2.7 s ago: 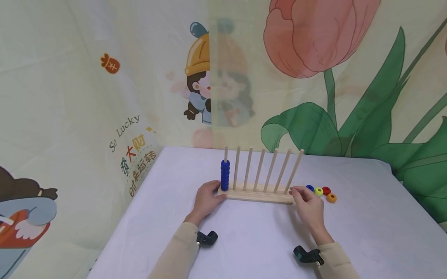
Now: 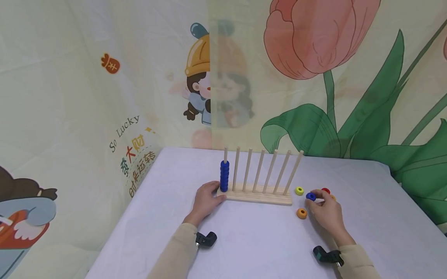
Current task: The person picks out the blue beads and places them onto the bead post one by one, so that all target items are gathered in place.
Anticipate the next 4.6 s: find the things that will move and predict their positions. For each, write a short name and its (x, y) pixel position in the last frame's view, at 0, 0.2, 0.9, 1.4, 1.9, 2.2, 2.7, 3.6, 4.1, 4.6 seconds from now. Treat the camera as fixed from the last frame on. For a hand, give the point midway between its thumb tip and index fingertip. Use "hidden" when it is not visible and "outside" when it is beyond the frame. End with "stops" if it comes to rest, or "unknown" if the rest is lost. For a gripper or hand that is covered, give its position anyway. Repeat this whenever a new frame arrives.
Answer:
blue wooden bead: (311, 197) (309, 194) (290, 196) (273, 186) (253, 164) (240, 157) (231, 145) (226, 147) (225, 159) (225, 159)
right hand: (309, 198) (307, 195) (289, 197) (271, 187) (250, 167) (238, 158) (228, 145) (225, 146) (229, 150) (242, 197)

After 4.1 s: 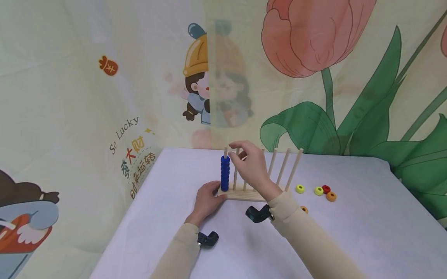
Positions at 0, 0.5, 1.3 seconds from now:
right hand: (229, 150) (243, 196) (253, 208)

